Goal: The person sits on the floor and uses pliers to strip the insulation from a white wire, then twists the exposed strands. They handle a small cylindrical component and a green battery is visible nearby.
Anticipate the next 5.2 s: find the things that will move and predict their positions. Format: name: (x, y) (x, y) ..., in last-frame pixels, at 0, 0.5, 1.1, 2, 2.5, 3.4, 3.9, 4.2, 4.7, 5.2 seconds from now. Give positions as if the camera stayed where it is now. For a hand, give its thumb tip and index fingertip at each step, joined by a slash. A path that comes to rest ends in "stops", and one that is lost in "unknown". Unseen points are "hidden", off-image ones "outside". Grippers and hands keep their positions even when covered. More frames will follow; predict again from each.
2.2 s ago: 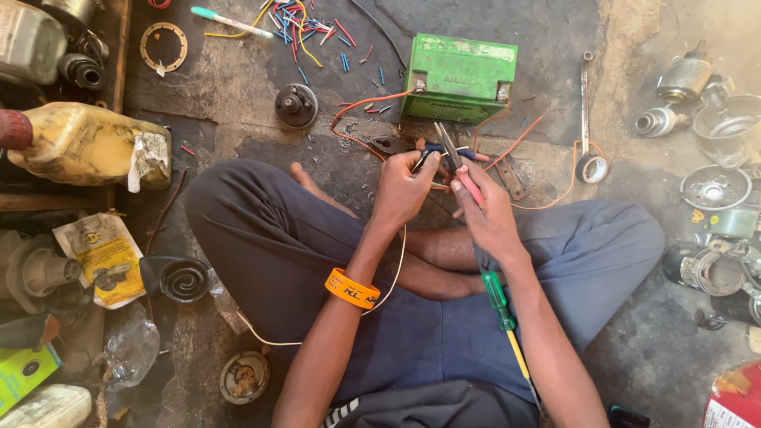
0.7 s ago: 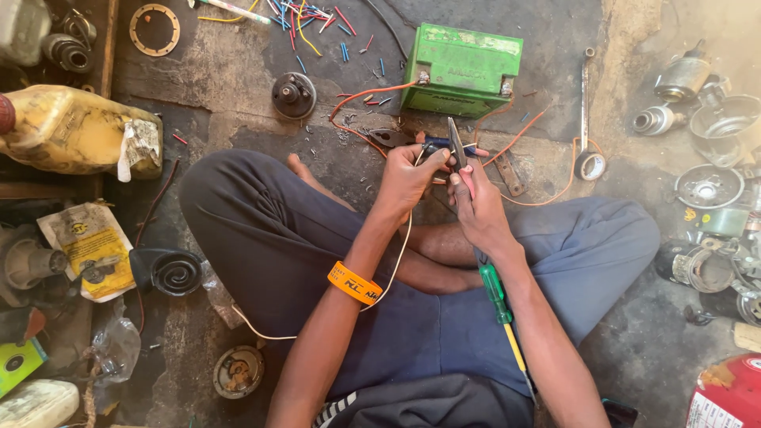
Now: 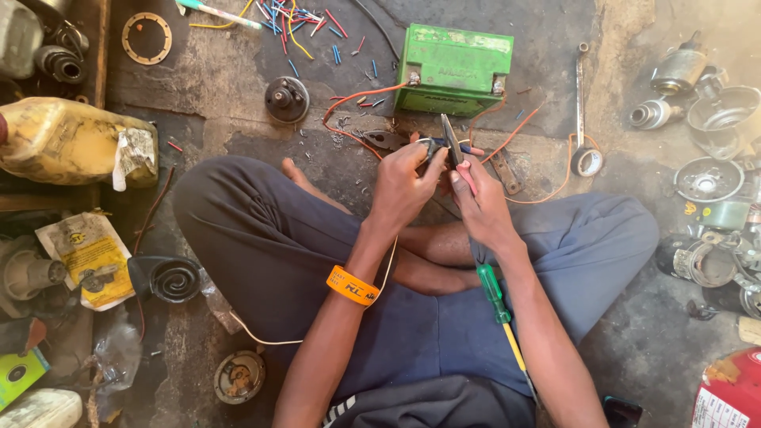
pink-handled cutting pliers: (457, 157) (460, 157) (461, 155) (572, 137) (456, 162) (465, 166) (461, 158) (455, 156) (454, 161) (449, 167)
white wire with small cylindrical socket: (391, 257) (395, 255) (393, 258) (394, 253) (394, 255) (397, 255) (407, 259) (413, 260) (401, 262) (393, 245)
left hand: (443, 152)/(433, 159) (445, 152)/(439, 155) (454, 158)/(433, 165) (431, 153)/(400, 166) (440, 154)/(415, 159) (423, 143)/(417, 167) (447, 161)/(438, 182) (445, 161)/(441, 175) (419, 161)/(427, 179) (419, 144)/(426, 164)
right hand: (454, 175)/(451, 168) (457, 172)/(457, 162) (457, 171)/(457, 162) (557, 137)/(552, 132) (454, 176)/(454, 153) (464, 182)/(462, 163) (463, 171)/(465, 159) (459, 168)/(460, 163) (455, 177)/(451, 169) (448, 182)/(446, 160)

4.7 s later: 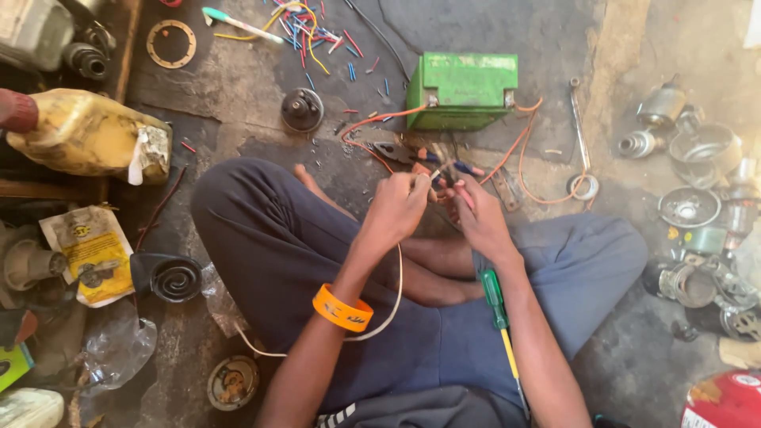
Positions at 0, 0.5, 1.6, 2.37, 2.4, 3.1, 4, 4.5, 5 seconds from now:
white wire with small cylindrical socket: (401, 271) (392, 255) (385, 251) (390, 254) (389, 254) (390, 258) (390, 258) (388, 266) (388, 265)
left hand: (425, 176)/(430, 193) (423, 161)/(428, 181) (423, 160)/(421, 150) (436, 170)/(434, 158) (436, 170)/(434, 158) (435, 171)/(427, 166) (436, 176)/(433, 165) (436, 176)/(428, 173) (444, 171)/(439, 163)
right hand: (455, 194)/(451, 186) (449, 197)/(448, 177) (449, 192)/(451, 188) (448, 192)/(451, 168) (449, 192)/(451, 167) (443, 201)/(442, 174) (444, 196)/(445, 179) (440, 196)/(440, 191) (444, 192)/(443, 195)

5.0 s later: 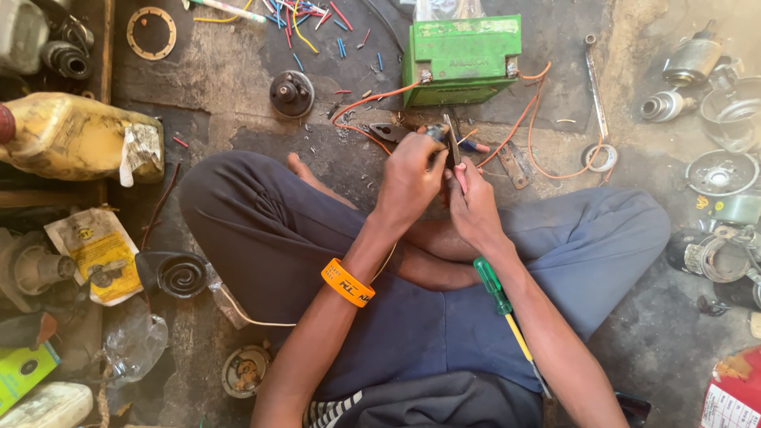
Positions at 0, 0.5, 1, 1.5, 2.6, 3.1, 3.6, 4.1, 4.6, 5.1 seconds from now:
pink-handled cutting pliers: (457, 155) (461, 154) (460, 157) (459, 157) (455, 157) (456, 155) (511, 139) (460, 163) (462, 157) (555, 141)
white wire with small cylindrical socket: (391, 253) (406, 246) (404, 244) (395, 243) (395, 246) (397, 244) (394, 253) (387, 242) (392, 245) (388, 271)
left hand: (445, 150)/(439, 143) (453, 152)/(439, 159) (452, 164)/(437, 160) (454, 159)/(439, 159) (449, 158)/(425, 161) (446, 158)/(428, 167) (451, 169)/(448, 168) (427, 147)/(438, 161) (443, 162)/(443, 174) (420, 184)/(424, 202)
right hand: (449, 172)/(448, 176) (465, 170)/(460, 157) (456, 174)/(453, 168) (457, 173)/(457, 165) (452, 174)/(452, 167) (452, 170)/(458, 164) (500, 146)/(498, 156) (456, 174)/(459, 169) (462, 169)/(467, 157) (559, 137)/(541, 144)

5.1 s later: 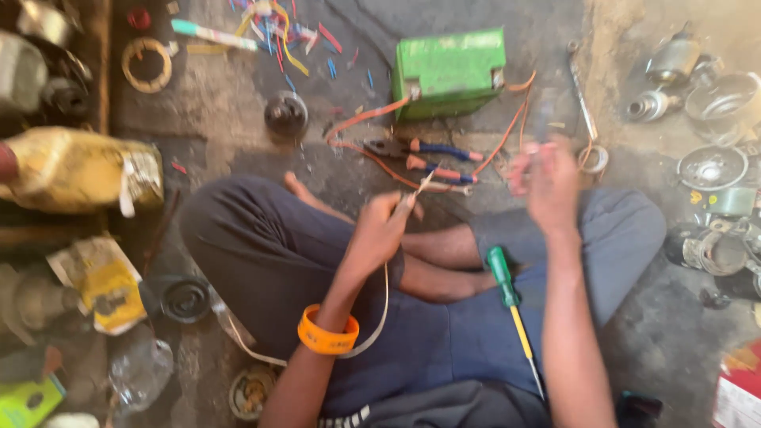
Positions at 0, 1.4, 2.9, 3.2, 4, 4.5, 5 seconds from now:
pink-handled cutting pliers: (541, 149) (441, 176) (512, 144) (473, 166) (454, 178) stops
white wire with small cylindrical socket: (386, 283) (389, 278) (395, 294) (394, 254) (395, 258) (393, 259) (404, 252)
left hand: (413, 196)/(418, 213) (427, 184)/(432, 198) (432, 197)/(443, 211) (418, 173)/(436, 174) (425, 169)/(435, 176) (426, 167)/(432, 171) (422, 161)/(423, 151)
right hand: (544, 145)/(528, 152) (442, 189)/(447, 180) (515, 150)/(493, 170) (472, 175)/(462, 176) (455, 191)/(454, 173) (455, 190)/(453, 171) (447, 190)/(453, 193)

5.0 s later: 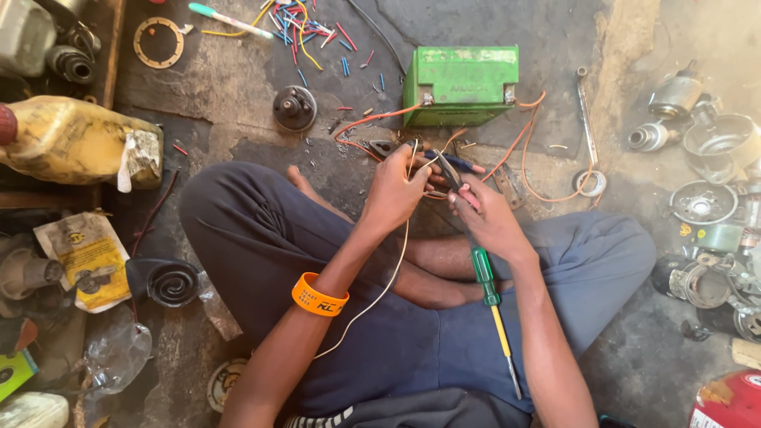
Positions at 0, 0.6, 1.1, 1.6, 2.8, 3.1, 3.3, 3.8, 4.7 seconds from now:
pink-handled cutting pliers: (457, 184) (448, 183) (445, 182) stops
white wire with small cylindrical socket: (402, 256) (406, 260) (405, 264) (402, 264) (409, 268) (393, 263) (384, 264) (416, 263) (392, 263)
left hand: (429, 166)/(430, 155) (426, 168)/(424, 170) (430, 174)/(428, 172) (431, 176)/(438, 180) (428, 179)/(427, 179) (431, 179)/(438, 186) (431, 179)/(438, 185) (429, 177)/(422, 170) (429, 181)/(435, 187)
right hand: (451, 197)/(456, 200) (444, 200)/(443, 179) (447, 202)/(445, 171) (447, 202)/(446, 191) (446, 205)/(441, 190) (444, 203)/(439, 180) (446, 203)/(440, 180) (444, 204)/(437, 187) (443, 201)/(440, 187)

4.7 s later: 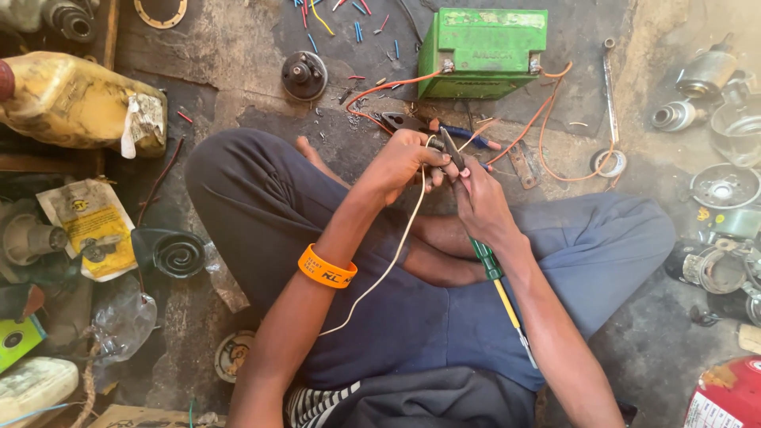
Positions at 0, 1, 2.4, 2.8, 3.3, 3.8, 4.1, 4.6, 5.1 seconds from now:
pink-handled cutting pliers: (459, 163) (468, 153) (468, 149) (461, 152) (481, 149) (482, 157) (490, 142) (495, 153) (480, 149)
white wire with small cylindrical socket: (403, 240) (417, 239) (420, 248) (430, 245) (400, 220) (426, 240) (400, 230) (410, 234) (432, 211)
left hand: (444, 156)/(450, 163) (460, 156)/(442, 150) (462, 159)/(446, 165) (456, 163)/(443, 171) (420, 126)/(431, 123) (467, 138)/(493, 177) (439, 153)/(449, 159) (443, 161)/(443, 152) (405, 92)/(442, 78)
right hand: (458, 178)/(455, 162) (465, 168)/(469, 154) (467, 167)/(468, 156) (461, 169)/(463, 164) (473, 160)/(472, 151) (471, 170)/(479, 151) (483, 154)/(477, 153) (484, 160)/(485, 164) (477, 167)/(468, 159)

